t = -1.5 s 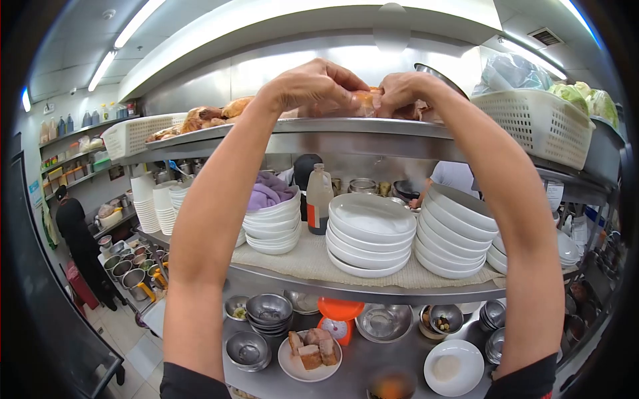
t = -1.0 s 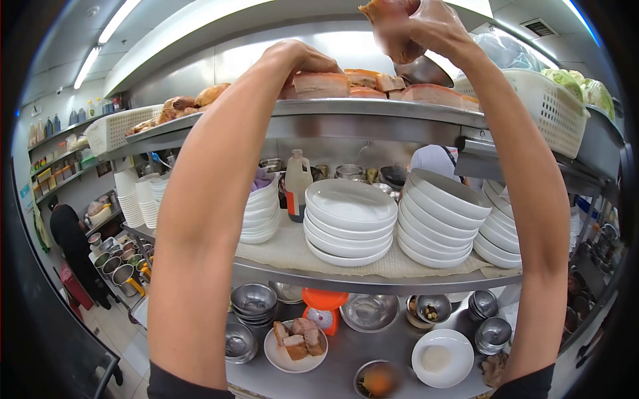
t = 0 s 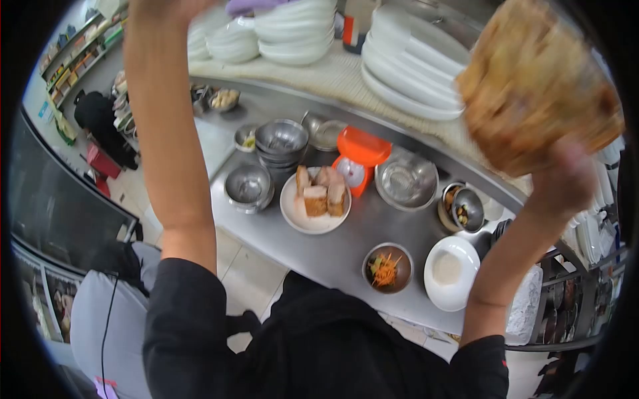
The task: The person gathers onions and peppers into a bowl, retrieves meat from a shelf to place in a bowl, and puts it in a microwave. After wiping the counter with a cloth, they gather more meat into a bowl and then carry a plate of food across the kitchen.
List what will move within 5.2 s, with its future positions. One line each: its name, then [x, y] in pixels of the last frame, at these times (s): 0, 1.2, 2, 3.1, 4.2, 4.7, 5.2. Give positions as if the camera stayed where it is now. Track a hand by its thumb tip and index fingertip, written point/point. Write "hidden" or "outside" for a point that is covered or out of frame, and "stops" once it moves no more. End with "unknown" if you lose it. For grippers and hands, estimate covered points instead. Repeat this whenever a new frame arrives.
pork belly chunk with reddish skin: [539, 88] [305, 197] [302, 204] stops
shallow white bowl of pork: [316, 200] [316, 200] [315, 198] [299, 194] stops
right hand: [567, 138]/[552, 47] [312, 219]/[329, 213] [342, 213]/[348, 221] outside outside unknown

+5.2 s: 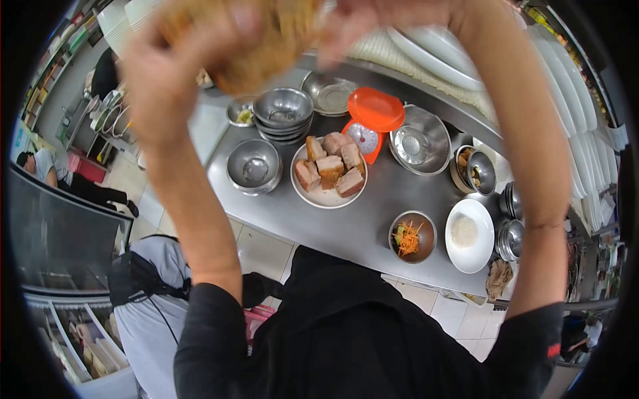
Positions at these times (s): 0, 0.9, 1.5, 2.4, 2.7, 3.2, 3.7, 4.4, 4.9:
pork belly chunk with reddish skin: [349, 183] [349, 183] [349, 183] [314, 216] [303, 252] [300, 334] [168, 325] [74, 276] [60, 288]
small pork chunk with golden edge: [330, 168] [330, 168] [330, 168] [325, 180] [321, 200] [299, 256] [176, 241] [82, 246] [76, 287]
browned roast pork chunk: outside [297, 188] [301, 192] [300, 192] [293, 212] [275, 277] [165, 270] [90, 271] [95, 309]
shallow white bowl of pork: [329, 174] [325, 181] [327, 185] [324, 186] [322, 209] [303, 260] [180, 250] [87, 250] [82, 287]

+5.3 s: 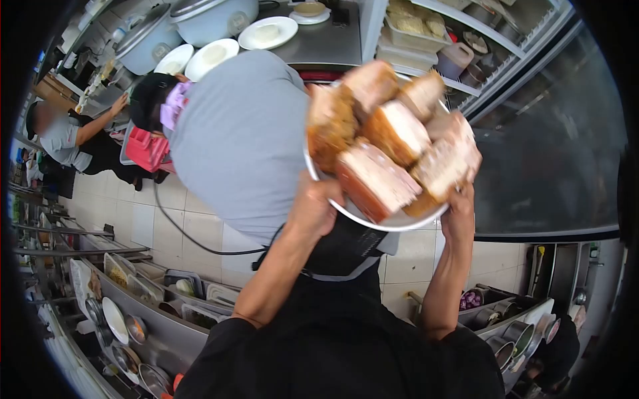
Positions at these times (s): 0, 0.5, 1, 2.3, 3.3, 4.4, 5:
pork belly chunk with reddish skin: [375, 180] [421, 141] [486, 127] [315, 70] [298, 16] outside outside
small pork chunk with golden edge: [396, 133] [491, 98] [502, 84] [315, 27] outside hidden hidden
browned roast pork chunk: [330, 124] [464, 88] [449, 80] [289, 34] outside outside outside
shallow white bowl of pork: [387, 152] [471, 124] [481, 105] [321, 41] [311, 1] outside outside
left hand: [339, 188]/[345, 166] [403, 154]/[391, 121] [477, 134]/[477, 125] [306, 82]/[300, 70] [280, 23]/[284, 21] outside outside
right hand: [444, 187]/[440, 165] [485, 145]/[468, 139] [514, 126]/[502, 110] outside outside stops

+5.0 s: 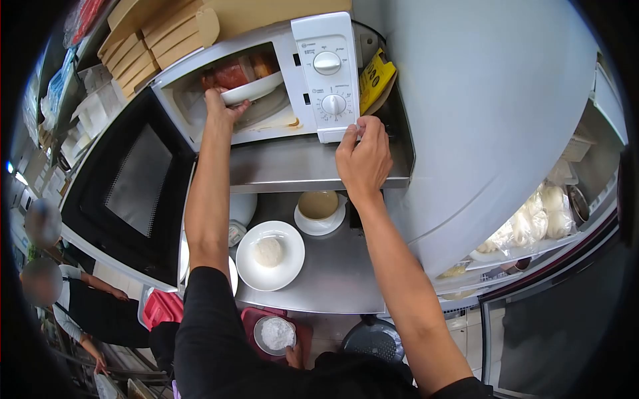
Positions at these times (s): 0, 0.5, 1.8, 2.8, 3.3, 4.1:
pork belly chunk with reddish skin: [231, 76] [236, 78] [210, 100] hidden hidden hidden
shallow white bowl of pork: [246, 84] [248, 88] [224, 109] hidden hidden hidden
white microwave door: [133, 187] [133, 187] [195, 161] [222, 102] stops
left hand: [224, 84]/[228, 82] [229, 89]/[230, 88] [196, 195]/[194, 204] [327, 110]/[336, 98] [317, 139]/[325, 116] outside
right hand: [354, 128]/[363, 122] [351, 128]/[361, 122] [359, 124]/[363, 124] [364, 122]/[366, 123] [358, 119]/[361, 119] [306, 324]/[310, 318]

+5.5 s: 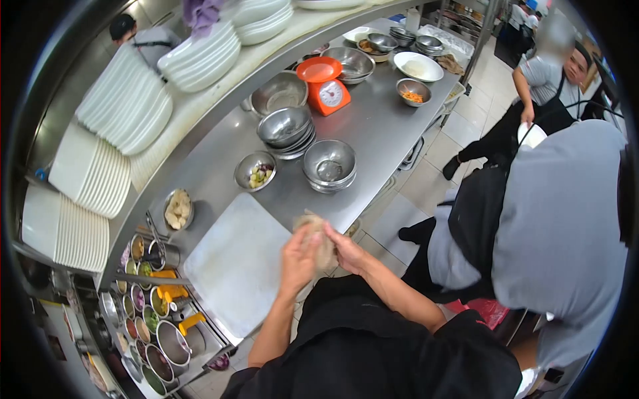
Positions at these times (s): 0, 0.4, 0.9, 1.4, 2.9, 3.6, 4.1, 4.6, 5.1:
beige wiping cloth: [318, 242] [362, 222] [397, 176] [360, 165] [356, 160] [366, 172] [367, 162] stops
short stack of steel bowls: [329, 166] [329, 166] [329, 166] [327, 167] [317, 172] [320, 166] stops
left hand: [314, 231]/[313, 223] [372, 253]/[379, 228] [318, 207]/[317, 209] [317, 179]/[316, 184] [312, 189]/[307, 191] [265, 235]/[262, 230] [257, 223]/[248, 217] [293, 237]/[287, 234] [350, 205]/[345, 202]
right hand: [328, 223]/[310, 224] [385, 214]/[358, 207] [414, 177]/[396, 166] [357, 167]/[365, 151] [355, 163]/[347, 146] [353, 158]/[353, 151] [333, 80]/[338, 80] [376, 133]/[380, 128] [391, 155]/[392, 151]

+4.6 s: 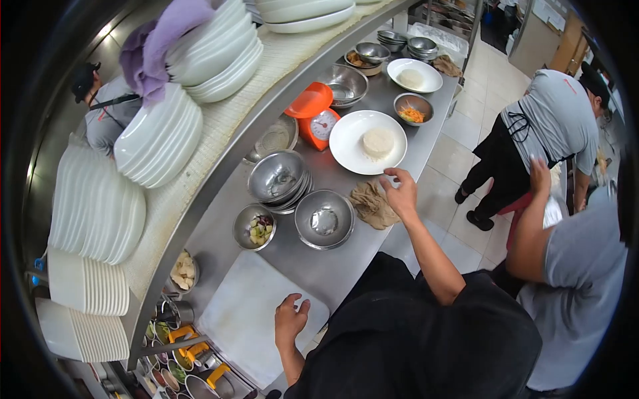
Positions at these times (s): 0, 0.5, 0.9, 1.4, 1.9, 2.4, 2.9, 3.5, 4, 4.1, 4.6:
beige wiping cloth: [373, 203] [373, 203] [365, 194] [313, 163] [390, 181] [437, 150] [462, 121] [461, 83] [439, 75] [438, 77] [398, 68]
steel bowl of shredded carrots and vegetables: [412, 109] [412, 109] [412, 109] [412, 109] [412, 109] [412, 109] [412, 109] [389, 104] [382, 100] stops
white plate with a mound of rice: [414, 76] [414, 76] [414, 76] [414, 76] [414, 76] [414, 76] [414, 76] [414, 76] [414, 76] [414, 77] [430, 99]
left hand: [305, 299]/[298, 294] [361, 264]/[355, 257] [382, 253]/[374, 253] [382, 280]/[375, 281] [400, 255]/[395, 255] [428, 193]/[426, 197] [437, 130]/[436, 137] [397, 112]/[406, 116] [418, 93]/[412, 96] [419, 95]/[413, 99] [440, 124]/[433, 124]
right hand: [382, 177]/[386, 170] [398, 194]/[399, 188] [366, 210]/[358, 195] [313, 174]/[307, 160] [396, 188]/[383, 176] [445, 141]/[440, 135] [468, 105]/[460, 106] [465, 79]/[459, 73] [444, 78]/[441, 74] [442, 79]/[440, 74] [400, 70]/[394, 62]

